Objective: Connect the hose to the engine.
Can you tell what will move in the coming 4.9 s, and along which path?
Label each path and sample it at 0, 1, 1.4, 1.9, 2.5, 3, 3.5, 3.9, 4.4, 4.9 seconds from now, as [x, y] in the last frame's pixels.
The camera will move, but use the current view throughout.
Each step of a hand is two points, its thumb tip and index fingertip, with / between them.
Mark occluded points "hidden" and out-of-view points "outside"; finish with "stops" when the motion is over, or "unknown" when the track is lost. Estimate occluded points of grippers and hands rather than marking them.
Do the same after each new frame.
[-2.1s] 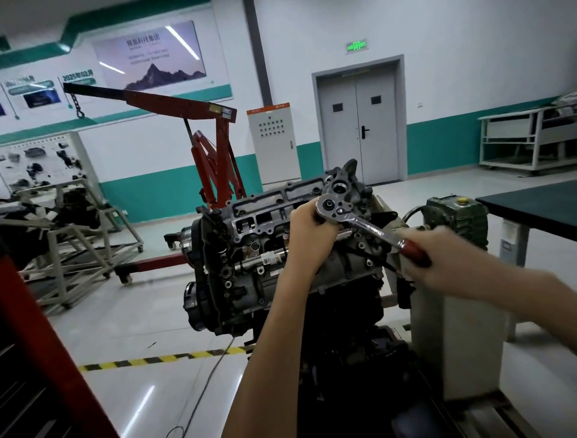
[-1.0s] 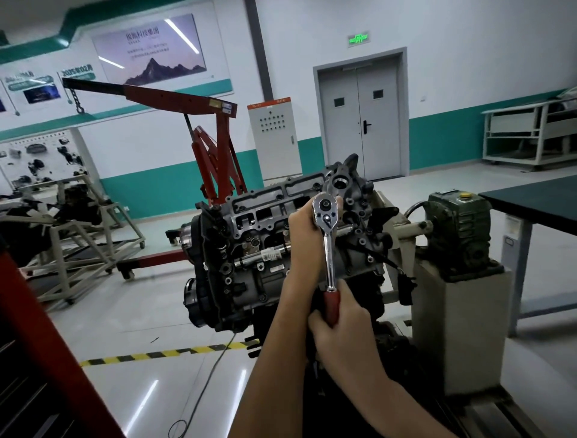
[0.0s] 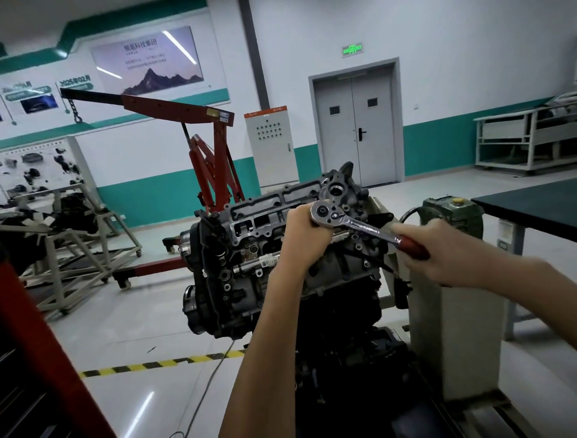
chrome ratchet wrench with red handle: [371, 230] [341, 261] [371, 231] [344, 259] [326, 264] [346, 258] [373, 233] [329, 264] [353, 258] [367, 234]
left hand: [333, 217]/[326, 232] [334, 207]/[325, 228] [333, 213]/[328, 228] [339, 206]/[335, 228] [334, 204]/[322, 227] [335, 206]/[335, 226] [336, 210]/[331, 225] [334, 206]/[322, 228] [338, 208]/[337, 226] [330, 210]/[323, 228]
right hand: [401, 259]/[392, 254] [339, 314]/[347, 307] [402, 267]/[401, 262] [341, 318]/[338, 300] [312, 320]/[311, 307] [347, 312]/[355, 308] [402, 270]/[394, 260] [314, 317]/[322, 311] [354, 310]/[362, 301] [397, 273]/[396, 266]

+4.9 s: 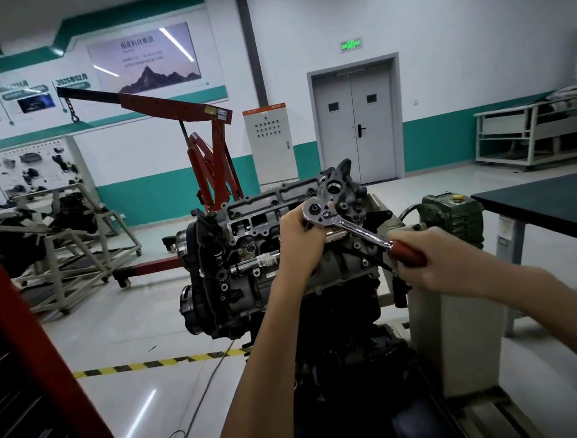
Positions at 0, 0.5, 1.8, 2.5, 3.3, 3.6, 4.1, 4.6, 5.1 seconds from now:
chrome ratchet wrench with red handle: [364, 234] [340, 258] [324, 264] [332, 263] [357, 248] [353, 253] [366, 232] [346, 256] [323, 264]
right hand: [396, 273]/[394, 267] [348, 317]/[347, 306] [314, 324]/[314, 306] [322, 324]/[320, 304] [381, 301]/[378, 293] [361, 307]/[366, 296] [404, 269]/[393, 261] [360, 317]/[354, 303] [309, 326]/[310, 316]

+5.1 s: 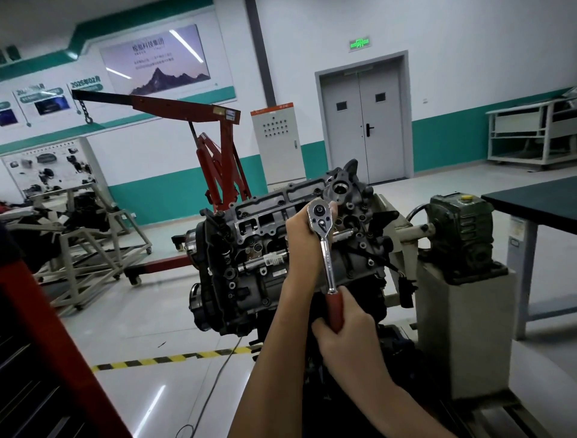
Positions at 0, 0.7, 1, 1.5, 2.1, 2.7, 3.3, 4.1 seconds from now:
chrome ratchet wrench with red handle: [328, 263] [328, 265] [374, 230] [338, 262] [329, 264] [346, 259] [355, 254] [344, 260]
right hand: [315, 323]/[315, 313] [314, 322]/[319, 312] [409, 267]/[405, 261] [330, 322]/[331, 312] [315, 321]/[321, 315] [345, 315]/[353, 307] [367, 309]/[376, 303] [339, 317]/[346, 310]

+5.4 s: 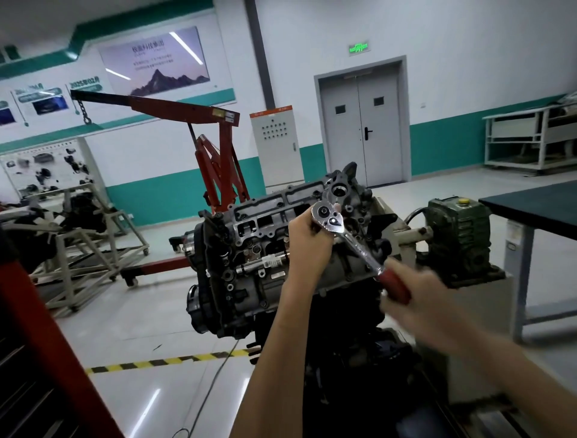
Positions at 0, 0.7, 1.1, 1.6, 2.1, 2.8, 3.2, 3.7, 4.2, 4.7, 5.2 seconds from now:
chrome ratchet wrench with red handle: [362, 252] [356, 257] [358, 252] [325, 266] [353, 260] [349, 262] [369, 239] [331, 266] [346, 264] [366, 239] [357, 255]
left hand: [335, 213]/[336, 228] [334, 212]/[328, 231] [336, 212]/[325, 232] [338, 208]/[323, 227] [336, 208]/[325, 231] [334, 211]/[332, 227] [333, 216]/[327, 232] [335, 206]/[323, 229] [335, 210]/[332, 230] [328, 217]/[324, 232] [334, 212]/[324, 231]
right hand: [377, 303]/[377, 290] [368, 312]/[372, 303] [380, 305]/[375, 294] [307, 325]/[309, 319] [362, 314]/[365, 304] [352, 321]/[360, 313] [400, 282]/[393, 274] [322, 325]/[324, 305] [346, 320]/[354, 311] [397, 276]/[392, 264] [376, 311]/[370, 297]

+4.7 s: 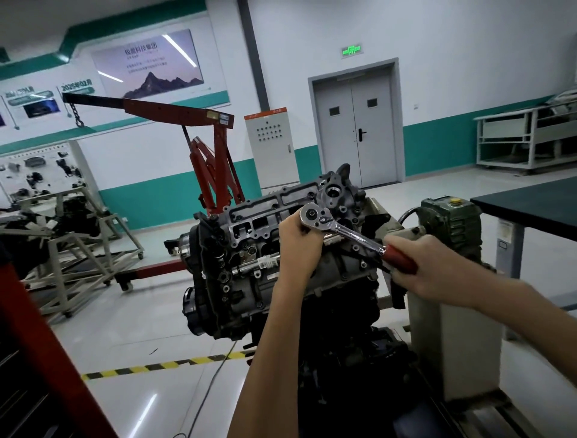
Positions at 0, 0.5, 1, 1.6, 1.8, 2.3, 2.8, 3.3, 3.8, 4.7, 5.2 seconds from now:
chrome ratchet wrench with red handle: [359, 238] [350, 254] [316, 267] [331, 268] [330, 267] [328, 267] [359, 246] [362, 246] [329, 265] [366, 234] [332, 265]
left hand: [322, 218]/[317, 232] [327, 213]/[318, 232] [326, 207]/[322, 230] [329, 210]/[316, 232] [328, 211]/[313, 232] [332, 209]/[331, 229] [326, 219]/[328, 232] [329, 218]/[324, 233] [328, 210]/[318, 229] [328, 214]/[329, 229] [331, 208]/[320, 229]
right hand: [389, 274]/[384, 263] [370, 309]/[363, 295] [301, 326]/[302, 313] [324, 326]/[328, 313] [324, 326]/[326, 308] [316, 327]/[319, 314] [384, 290]/[382, 276] [388, 299]/[379, 287] [318, 325]/[321, 312] [397, 272]/[388, 261] [324, 324]/[324, 304]

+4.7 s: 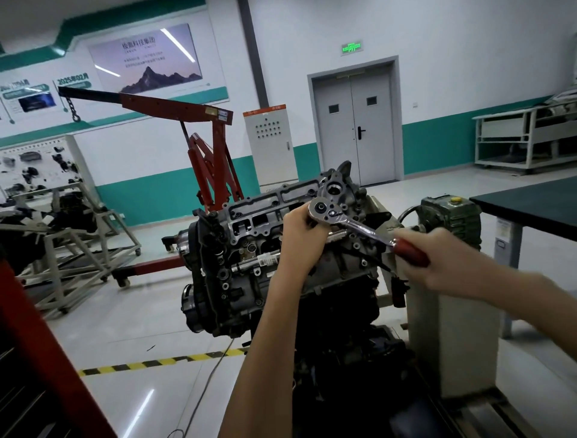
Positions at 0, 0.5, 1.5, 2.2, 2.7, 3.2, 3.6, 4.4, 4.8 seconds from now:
chrome ratchet wrench with red handle: [369, 232] [334, 263] [364, 235] [363, 235] [346, 259] [322, 266] [361, 233] [363, 252] [351, 261]
left hand: [330, 211]/[332, 226] [334, 205]/[323, 226] [326, 214]/[325, 229] [327, 213]/[322, 229] [330, 208]/[317, 230] [331, 205]/[319, 228] [322, 217]/[318, 230] [334, 216]/[341, 227] [336, 210]/[325, 231]
right hand: [400, 270]/[391, 260] [325, 322]/[326, 302] [395, 273]/[388, 262] [395, 271]/[391, 260] [359, 316]/[355, 303] [306, 326]/[310, 311] [396, 265]/[388, 255] [383, 299]/[379, 282] [361, 322]/[362, 309]

